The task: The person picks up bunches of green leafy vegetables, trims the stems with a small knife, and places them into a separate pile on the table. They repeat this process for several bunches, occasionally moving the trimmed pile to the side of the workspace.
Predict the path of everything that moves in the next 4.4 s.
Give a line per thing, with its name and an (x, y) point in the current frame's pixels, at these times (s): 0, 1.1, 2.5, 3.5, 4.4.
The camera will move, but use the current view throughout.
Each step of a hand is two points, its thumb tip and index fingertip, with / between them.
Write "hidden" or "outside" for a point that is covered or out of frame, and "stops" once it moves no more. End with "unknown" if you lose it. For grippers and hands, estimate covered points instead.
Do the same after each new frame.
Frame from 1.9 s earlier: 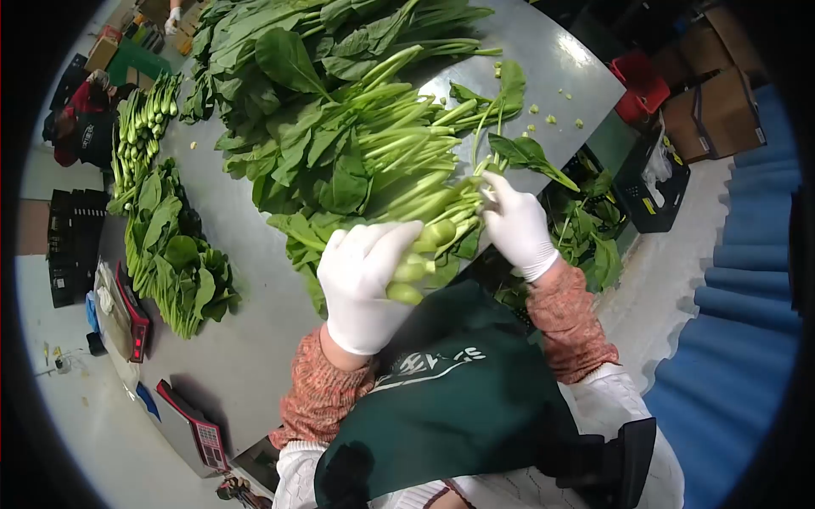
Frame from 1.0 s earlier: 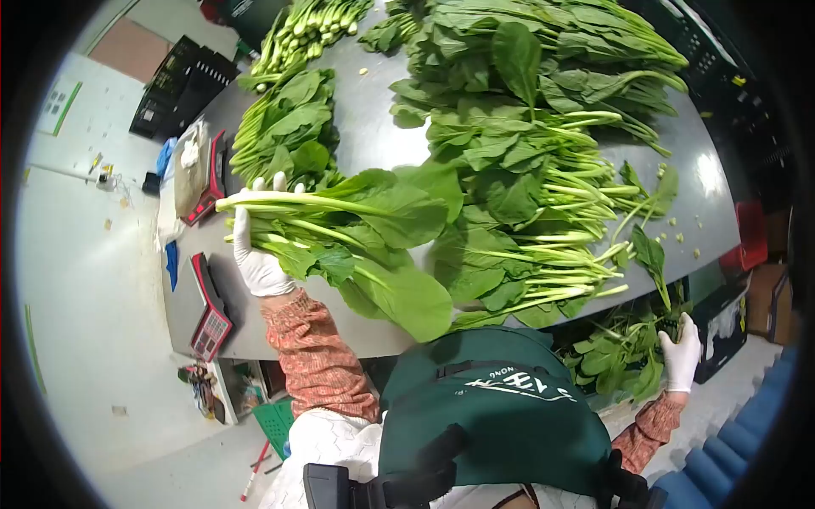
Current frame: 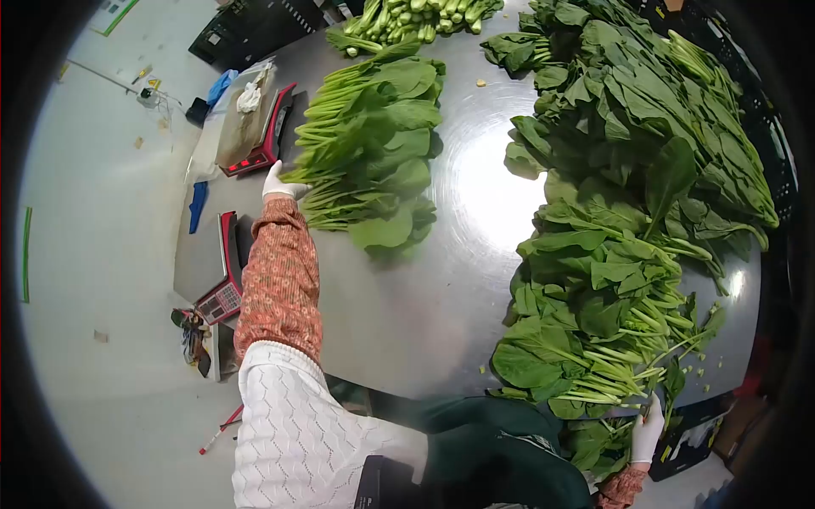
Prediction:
bunch of leafy greens: (360, 176) (341, 308) hidden hidden hidden
orange utility knife: hidden hidden hidden (663, 488) (656, 420)
bunch of leafy greens: hidden hidden (593, 393) (611, 488) (581, 470)
right hand: (643, 418)/(654, 393) (641, 433)/(651, 414) (620, 414)/(617, 415) (673, 481)/(667, 470) unknown

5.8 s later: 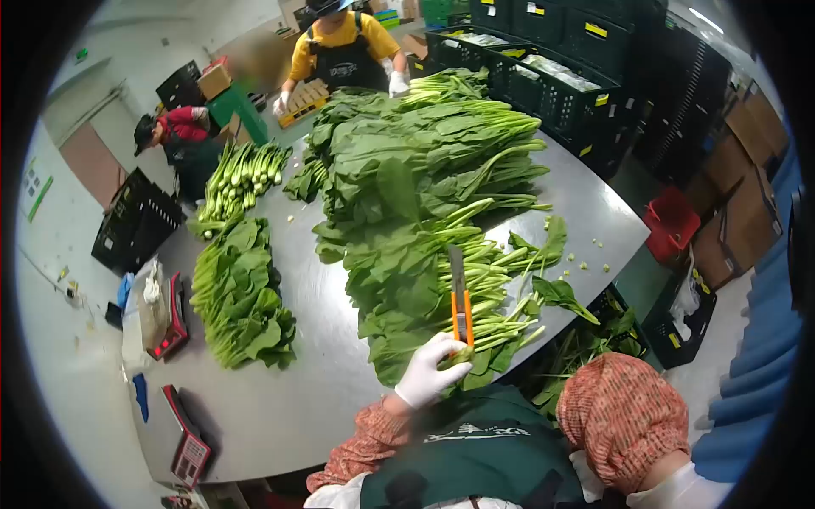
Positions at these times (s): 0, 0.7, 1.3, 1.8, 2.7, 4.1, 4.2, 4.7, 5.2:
orange utility knife: (460, 300) (545, 282) (571, 330) (533, 330) (503, 328) (551, 327) (539, 339) (601, 308) (520, 339)
bunch of leafy greens: (446, 375) (461, 351) (456, 339) (399, 348) (418, 349) (423, 347) (432, 352) (384, 338) (384, 352)
left hand: (465, 368)/(464, 354) (477, 341)/(472, 326) (467, 328)/(469, 315) (279, 313)/(289, 314) (439, 334)/(438, 327) (440, 347)/(442, 332) (450, 355)/(455, 339) (404, 337)/(407, 323) (404, 338)/(402, 331)

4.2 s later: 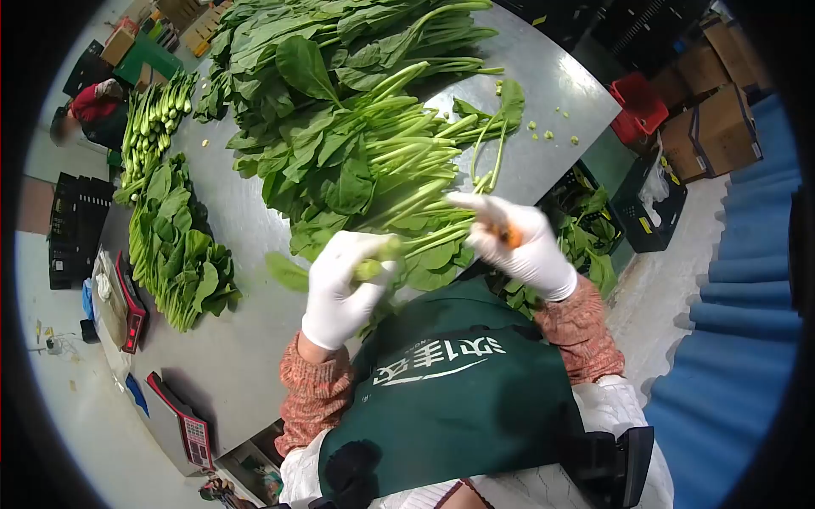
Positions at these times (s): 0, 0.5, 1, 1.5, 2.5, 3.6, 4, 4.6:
orange utility knife: (509, 234) (590, 191) (483, 225) (502, 235) (472, 254) (454, 197) (441, 206) (424, 213)
bunch of leafy greens: (363, 270) (299, 263) (301, 282) (416, 248) (385, 261) (346, 270) (318, 278) (349, 263)
left hand: (389, 268)/(390, 246) (324, 255)/(322, 235) (324, 256)/(318, 248) (420, 249)/(422, 220) (393, 258)/(396, 244) (369, 268)/(364, 245) (335, 275)/(329, 253) (374, 260)/(365, 232)
right hand: (462, 245)/(454, 220) (564, 178)/(573, 175) (472, 230)/(475, 217) (466, 237)/(465, 213) (439, 261)/(433, 245) (433, 202)/(439, 185) (436, 212)/(431, 192) (397, 224)/(406, 219)

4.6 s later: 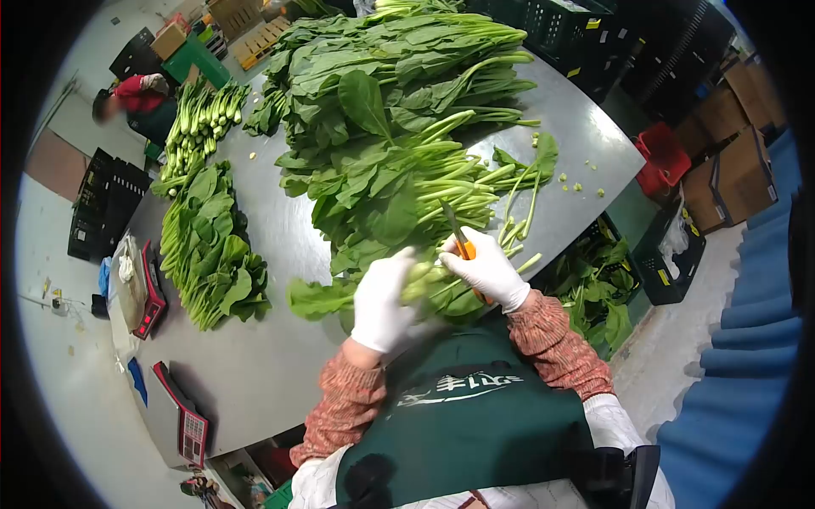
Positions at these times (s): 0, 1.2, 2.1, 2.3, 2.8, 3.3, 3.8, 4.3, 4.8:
orange utility knife: (466, 249) (483, 271) (495, 245) (509, 235) (622, 193) (495, 263) (499, 271) (571, 230) (473, 184)
bunch of leafy greens: (395, 286) (272, 301) (287, 305) (296, 309) (319, 297) (407, 276) (424, 307) (331, 292) (325, 301)
left hand: (418, 286)/(414, 260) (173, 325)/(169, 293) (269, 271)/(257, 258) (280, 279)/(271, 268) (346, 283)/(337, 267) (440, 302)/(438, 279) (446, 343)/(449, 318) (296, 276)/(285, 256) (285, 280)/(271, 243)
right hand: (442, 256)/(449, 253) (470, 272)/(468, 266) (491, 250)/(494, 237) (487, 240)/(494, 241) (586, 188)/(580, 166) (471, 264)/(464, 220) (460, 288)/(440, 264) (552, 236)/(554, 221) (465, 188)/(472, 180)

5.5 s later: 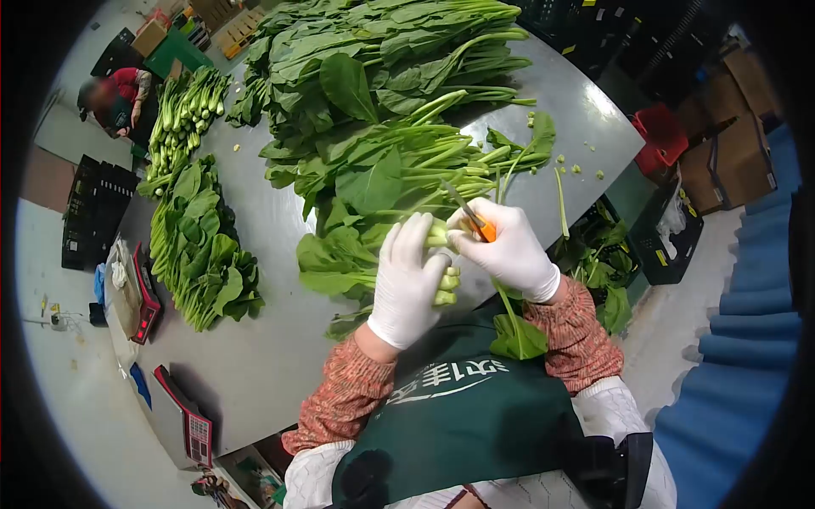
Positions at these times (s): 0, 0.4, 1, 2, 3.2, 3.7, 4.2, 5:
orange utility knife: (480, 224) (502, 252) (480, 244) (489, 220) (563, 250) (409, 289) (520, 281) (489, 187)
bunch of leafy greens: (382, 265) (387, 263) (404, 277) (185, 325) (196, 266) (196, 272) (196, 272) hidden
left hand: (439, 281)/(445, 258) (434, 282)/(439, 255) (438, 298)/(445, 269) (174, 310)/(157, 285) (148, 287)/(164, 288) (158, 292)/(165, 288) (306, 285)/(306, 280) (379, 199)/(345, 164)
right hand: (452, 239)/(457, 226) (485, 239)/(483, 207) (474, 231)/(462, 199) (470, 230)/(466, 218) (552, 249)/(551, 236) (406, 290)/(392, 270) (518, 284)/(509, 263) (473, 186)/(479, 177)

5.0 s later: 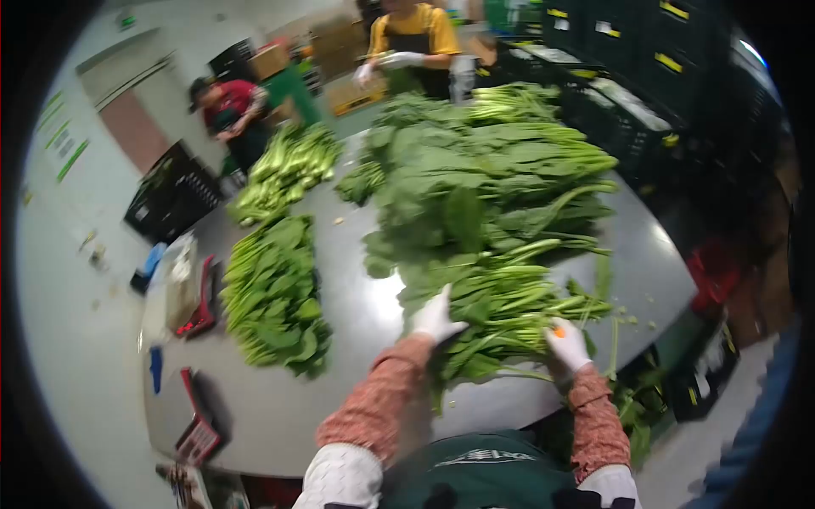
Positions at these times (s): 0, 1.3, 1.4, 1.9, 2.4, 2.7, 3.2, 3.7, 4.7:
orange utility knife: (558, 331) (565, 337) (568, 350) (555, 381) (528, 390) (520, 401) (593, 346) (524, 367) (525, 396)
bunch of leafy greens: hidden (494, 341) (486, 350) (472, 391) (484, 397) (478, 404) (419, 384) (475, 388) (481, 402)
pile of untrimmed leafy greens: (497, 312) (488, 335) stops
left hand: (466, 323)/(445, 283) (394, 378)/(377, 353) (408, 382)/(403, 366) (478, 395)/(479, 379) (492, 409)/(489, 390) (485, 416)/(489, 394) (429, 389)/(428, 376) (481, 396)/(484, 380) (489, 406)/(488, 392)
right hand: (545, 328)/(551, 320) (545, 339)/(544, 327) (548, 350)/(548, 339) (530, 381)/(529, 366) (505, 398)/(497, 372) (502, 411)/(504, 401) (576, 353)/(580, 342) (504, 375)/(511, 369) (506, 399)/(505, 389)

